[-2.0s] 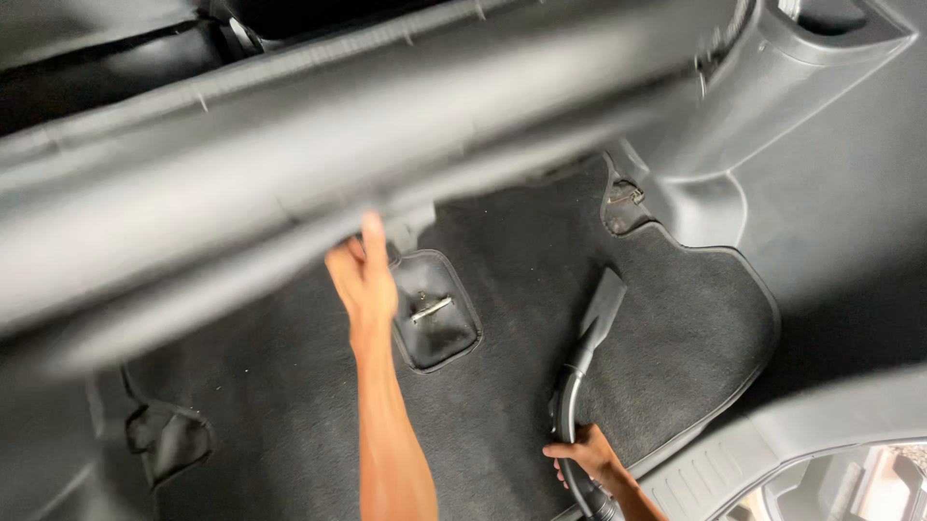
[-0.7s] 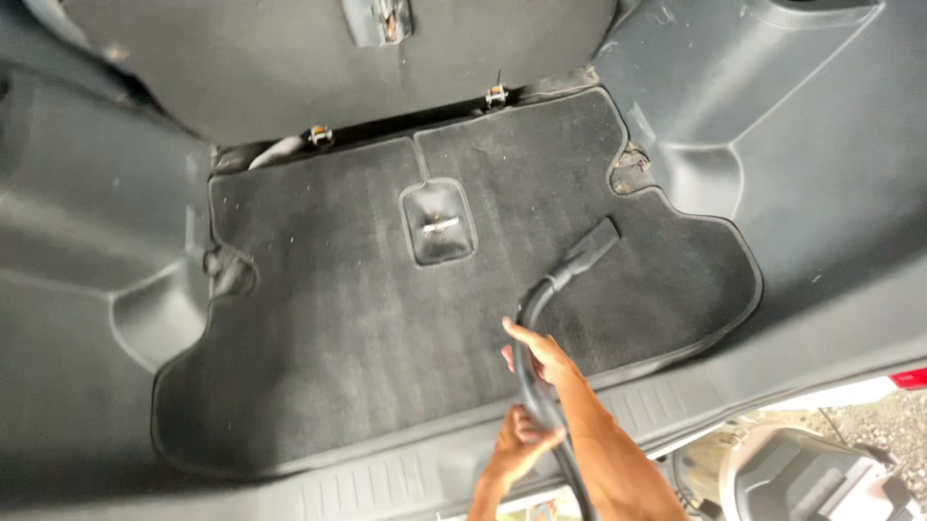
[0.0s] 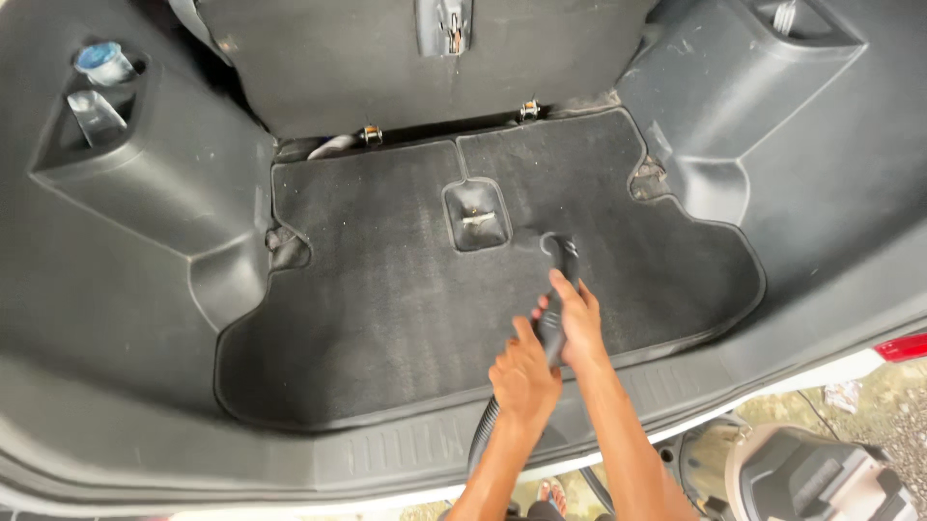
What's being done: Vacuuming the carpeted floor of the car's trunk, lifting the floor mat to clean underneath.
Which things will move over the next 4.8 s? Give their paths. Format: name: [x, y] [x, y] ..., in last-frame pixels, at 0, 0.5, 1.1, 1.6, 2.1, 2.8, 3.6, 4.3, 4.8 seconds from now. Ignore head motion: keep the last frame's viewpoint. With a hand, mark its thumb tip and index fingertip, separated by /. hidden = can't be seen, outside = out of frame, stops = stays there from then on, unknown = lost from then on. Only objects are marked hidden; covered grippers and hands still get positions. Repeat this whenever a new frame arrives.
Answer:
vacuum hose with nozzle: [556, 304] [527, 301] [534, 267] [621, 280] [649, 255] [607, 223] [589, 191] [580, 194] [556, 201]
left hand: [552, 381]/[530, 350] [524, 366]/[505, 338] [575, 324]/[534, 307] [630, 349]/[590, 319] [677, 317]/[654, 304] [644, 273]/[606, 259] [612, 241]/[576, 235] [597, 239]/[567, 226] [592, 254]/[563, 244]
right hand: [554, 283]/[561, 301] [526, 285]/[523, 298] [520, 254]/[526, 263] [621, 262]/[613, 268] [628, 249]/[632, 253] [586, 218]/[597, 216] [571, 178]/[576, 180] [576, 171]/[579, 189] [533, 186]/[537, 183]

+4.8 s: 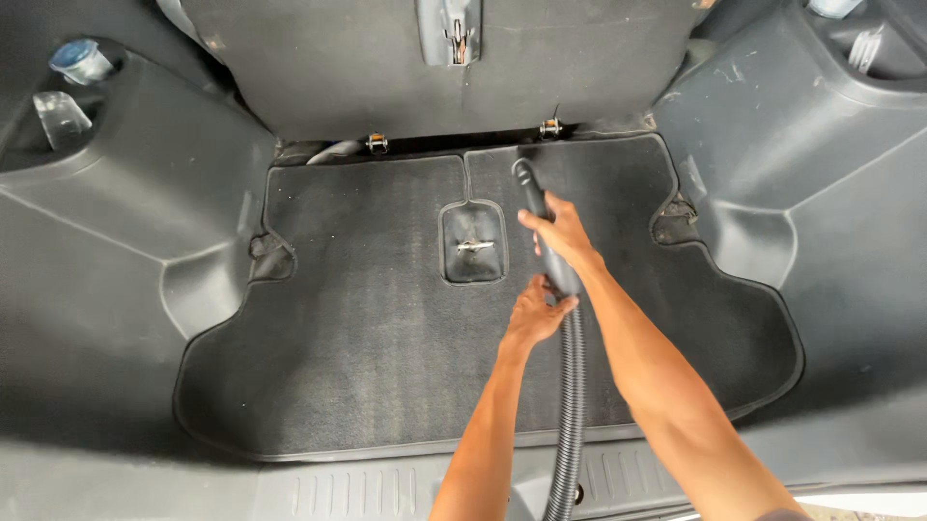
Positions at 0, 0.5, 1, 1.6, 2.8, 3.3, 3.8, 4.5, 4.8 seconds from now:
vacuum hose with nozzle: [549, 239] [627, 276] [656, 281] [624, 250] [364, 321] [338, 358] [329, 400] [296, 479] outside
left hand: [583, 305]/[555, 287] [667, 345]/[624, 324] [712, 349]/[675, 327] [653, 334]/[614, 315] [389, 365]/[372, 362] [401, 385]/[380, 390] [397, 438]/[376, 433] [382, 518]/[357, 501] outside
right hand: [523, 220]/[530, 216] [611, 260]/[616, 263] [631, 290]/[655, 267] [602, 247]/[622, 232] [339, 310]/[352, 311] [308, 366]/[324, 362] [297, 421]/[318, 399] outside/[294, 461] outside

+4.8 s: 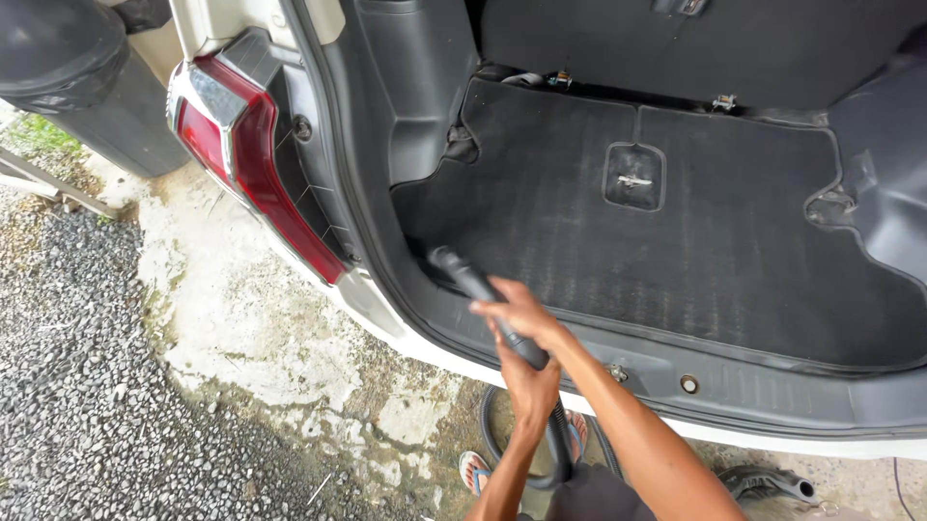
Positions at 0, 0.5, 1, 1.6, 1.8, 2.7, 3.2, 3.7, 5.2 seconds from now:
vacuum hose with nozzle: [492, 307] [572, 218] [527, 164] [542, 140] [539, 144] [532, 128] [604, 161] [497, 197] [503, 257]
dark carpet trunk floor mat: [634, 232] [634, 232] [634, 232] [634, 232] [634, 232] [634, 232] [634, 232] [628, 235] [663, 235]
left hand: [557, 354]/[504, 336] [576, 274]/[556, 252] [541, 214]/[515, 195] [553, 187]/[534, 177] [555, 180]/[531, 168] [541, 183]/[515, 159] [501, 233]/[475, 256] [476, 280]/[455, 298] [456, 350]/[464, 339]
right hand: [477, 314]/[484, 298] [565, 192]/[581, 192] [514, 147]/[532, 150] [527, 128]/[537, 133] [530, 127]/[551, 130] [526, 106]/[528, 118] [606, 138]/[605, 153] [481, 187]/[491, 177] [507, 220]/[508, 241]

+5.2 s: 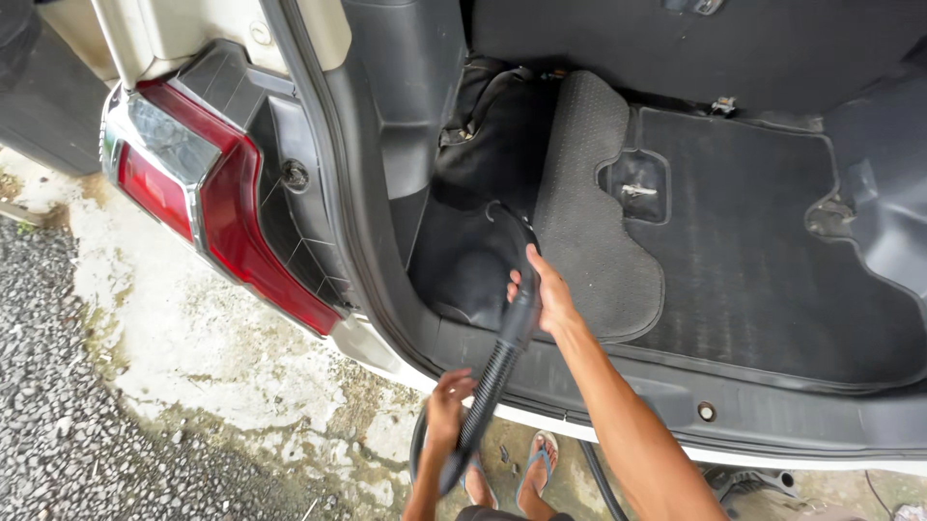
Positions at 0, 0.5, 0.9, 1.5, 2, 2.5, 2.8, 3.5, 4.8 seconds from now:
vacuum hose with nozzle: [524, 294] [528, 387] [506, 299] [541, 255] [558, 200] [520, 168] [501, 140] [604, 154] [694, 440]
left hand: [469, 392]/[477, 378] [495, 443]/[504, 420] [523, 303]/[488, 286] [558, 275]/[527, 263] [550, 234]/[524, 232] [532, 211]/[501, 204] [500, 208]/[467, 193] [534, 299]/[523, 310] [514, 309]/[508, 292]
right hand: [530, 254]/[529, 275] [511, 358]/[510, 368] [493, 265]/[489, 280] [540, 232]/[531, 259] [563, 175]/[558, 191] [519, 139]/[514, 151] [506, 100]/[503, 108] [615, 132]/[607, 152] [651, 451]/[696, 437]

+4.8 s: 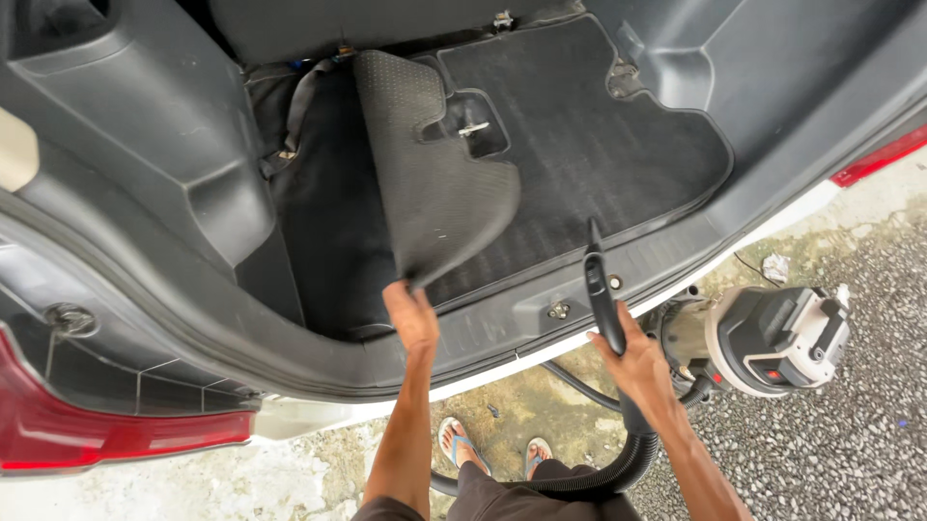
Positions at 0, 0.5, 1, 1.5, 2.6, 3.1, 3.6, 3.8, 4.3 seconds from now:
vacuum hose with nozzle: [608, 318] [595, 368] [613, 359] [470, 404] [483, 411] [490, 401] [574, 339] [605, 297] [597, 260]
dark carpet trunk floor mat: [514, 166] [479, 183] [481, 167] [483, 162] [489, 164] [489, 161] [489, 163] [488, 162] [490, 153]
left hand: [419, 296]/[404, 285] [413, 296]/[428, 303] [392, 193]/[395, 190] [389, 188]/[394, 185] [383, 199]/[392, 184] [381, 202]/[384, 189] [384, 196]/[387, 186] [378, 180]/[397, 183] [363, 164]/[394, 165]
right hand: [584, 348]/[609, 314] [590, 404]/[597, 349] [604, 387]/[623, 341] [484, 440]/[486, 387] [495, 449]/[489, 397] [493, 438]/[488, 388] [572, 365]/[583, 325] [590, 323]/[605, 290] [579, 288]/[595, 255]

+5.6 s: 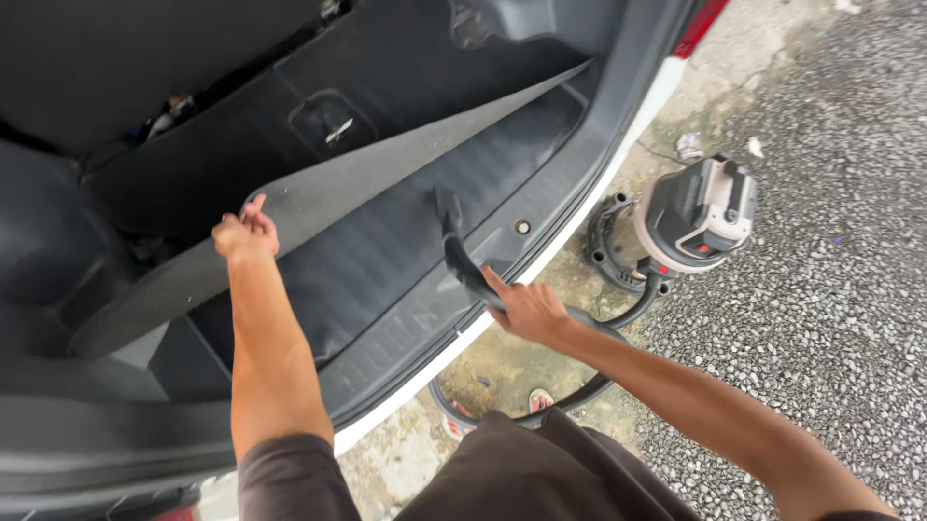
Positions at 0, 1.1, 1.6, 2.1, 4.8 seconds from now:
vacuum hose with nozzle: [485, 289] [486, 180] [466, 193] [524, 131] [508, 50]
dark carpet trunk floor mat: [348, 162] [341, 123] [340, 105] [331, 116] [395, 155]
left hand: [221, 221]/[248, 211] [187, 235]/[197, 219] [190, 231]/[172, 228] [178, 235]/[195, 212] [518, 325]/[511, 323]
right hand: [492, 318]/[481, 274] [478, 206]/[490, 170] [461, 219]/[458, 192] [506, 154]/[523, 122] [475, 30]/[485, 41]

